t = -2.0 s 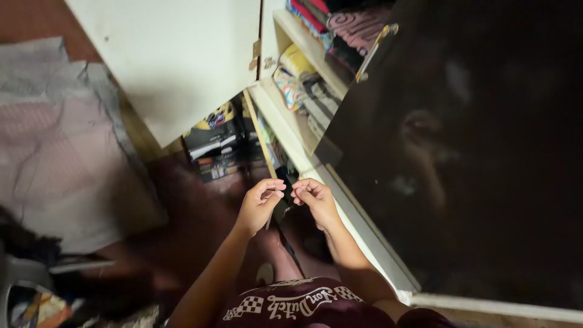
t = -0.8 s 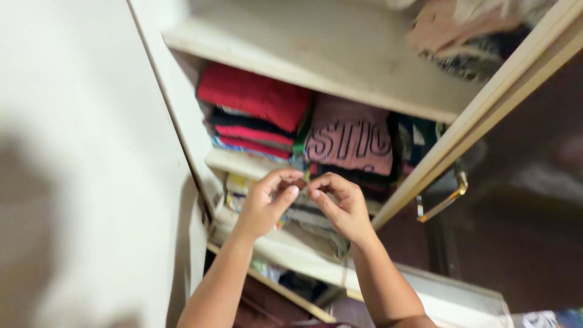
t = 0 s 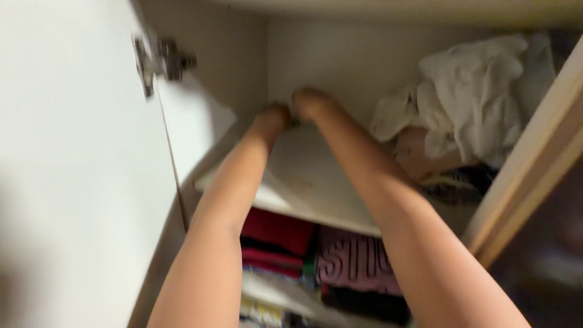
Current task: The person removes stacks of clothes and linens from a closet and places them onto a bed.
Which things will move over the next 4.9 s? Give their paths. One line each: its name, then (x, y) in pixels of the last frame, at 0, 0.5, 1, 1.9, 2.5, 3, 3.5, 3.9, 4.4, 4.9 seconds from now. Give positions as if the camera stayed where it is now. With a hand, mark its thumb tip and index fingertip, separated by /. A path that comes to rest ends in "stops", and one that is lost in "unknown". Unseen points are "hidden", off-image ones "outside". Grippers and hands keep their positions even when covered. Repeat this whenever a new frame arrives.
clear plastic piece with green ribbon: (295, 122) (295, 128) (294, 134) (336, 204) outside outside outside outside outside outside
left hand: (297, 123)/(285, 117) (283, 132)/(277, 124) (282, 139)/(280, 128) (321, 212)/(336, 175) outside outside unknown
right hand: (305, 115)/(300, 106) (293, 131)/(293, 125) (299, 137)/(298, 134) (347, 202)/(354, 188) outside outside unknown

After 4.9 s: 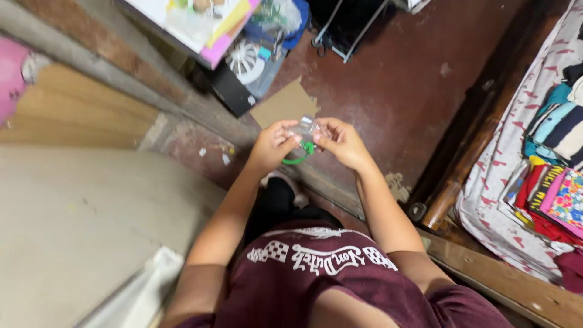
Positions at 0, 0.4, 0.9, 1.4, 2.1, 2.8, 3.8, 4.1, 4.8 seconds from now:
clear plastic piece with green ribbon: (303, 134) (287, 95) (291, 48) (281, 26) (274, 21) hidden hidden hidden hidden
left hand: (297, 140)/(298, 125) (278, 100)/(277, 87) (292, 60)/(280, 52) (282, 34)/(277, 29) (283, 26)/(279, 22) (282, 71)/(276, 57) (244, 171)/(238, 165) (240, 263)/(232, 260) outside
right hand: (313, 140)/(310, 128) (299, 101)/(294, 88) (299, 51)/(298, 40) (287, 26)/(287, 18) (282, 29)/(284, 23) (285, 57)/(279, 53) (235, 149)/(227, 154) (230, 248)/(222, 255) outside

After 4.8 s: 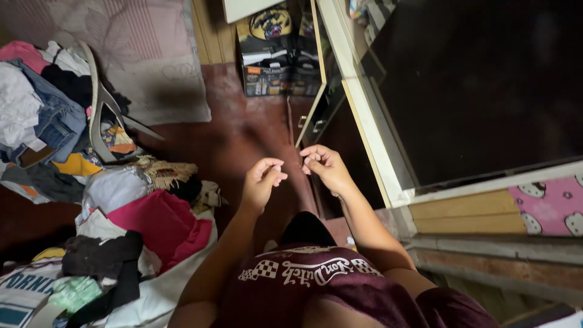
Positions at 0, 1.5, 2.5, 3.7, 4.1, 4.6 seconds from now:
glossy dark brown closet door with cream inner side: (483, 91) (483, 91) (538, 89) outside outside outside
left hand: (278, 167)/(283, 163) outside (346, 20)/(360, 14) (255, 178)/(280, 190) (340, 114)/(381, 102) outside
right hand: (306, 160)/(302, 155) outside outside (274, 185)/(287, 220) (319, 139)/(312, 147) outside

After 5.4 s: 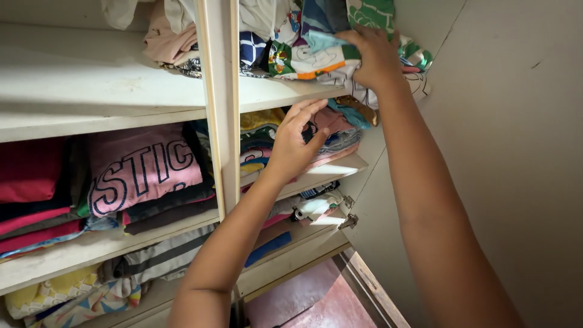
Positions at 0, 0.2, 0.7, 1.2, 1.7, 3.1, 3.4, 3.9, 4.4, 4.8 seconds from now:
stack of folded clothes with green cartoon shirt on top: (346, 46) (347, 47) (363, 28) (395, 67) (357, 108) (339, 268) (354, 313) outside outside outside
left hand: (327, 132)/(326, 102) (338, 127)/(337, 97) (337, 115)/(332, 93) (325, 76)/(363, 72) (320, 106)/(348, 103) outside outside/(364, 319) outside outside outside/(573, 318)
right hand: (352, 69)/(340, 37) (357, 51)/(351, 26) (413, 9)/outside (426, 59)/(443, 36) (389, 148)/(398, 128) (438, 268)/(393, 253) outside/(406, 317) outside outside outside

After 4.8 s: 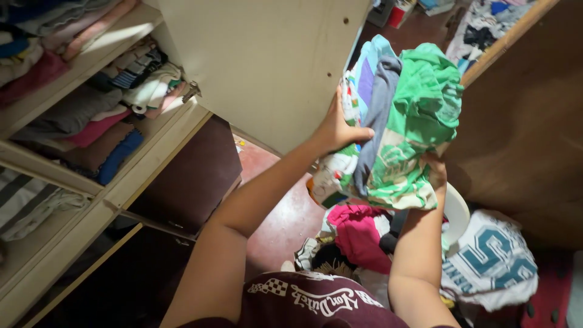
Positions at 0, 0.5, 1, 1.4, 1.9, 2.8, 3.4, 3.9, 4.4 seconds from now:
glossy dark brown closet door with cream inner side: (264, 59) (252, 48) (151, 46) (125, 55) (132, 116) (132, 116) hidden hidden hidden
stack of folded clothes with green cartoon shirt on top: (392, 128) (343, 142) (237, 162) (208, 166) (251, 150) (302, 97) (341, 59) (389, 42) (419, 46)
left hand: (372, 132)/(342, 79) (331, 174)/(301, 142) (230, 199)/(187, 177) (191, 201)/(150, 176) (221, 171)/(209, 144) (274, 100)/(274, 86) (317, 53)/(320, 47) (367, 31)/(371, 27) (402, 28)/(408, 26)
right hand: (424, 157)/(419, 133) (375, 153)/(361, 129) (268, 156)/(253, 129) (242, 159)/(227, 130) (286, 160)/(279, 136) (330, 114)/(329, 104) (360, 71)/(365, 63) (407, 51)/(418, 42) (433, 58)/(441, 57)

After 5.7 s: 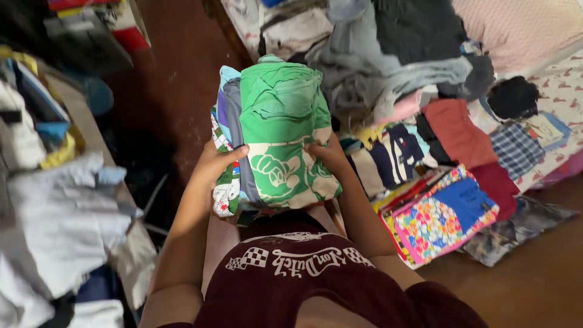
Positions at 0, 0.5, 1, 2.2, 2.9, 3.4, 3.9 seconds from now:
stack of folded clothes with green cartoon shirt on top: (276, 137) (283, 28) outside (321, 11) (321, 11) hidden hidden
left hand: (246, 148)/(239, 127) (251, 35)/(250, 23) outside (326, 9)/outside (341, 132)/(357, 134) (340, 270)/(352, 285) outside
right hand: (308, 146)/(309, 126) (304, 52)/(313, 35) (318, 16)/(336, 13) (311, 9)/outside (335, 165)/(352, 170) (317, 280)/(330, 290) outside

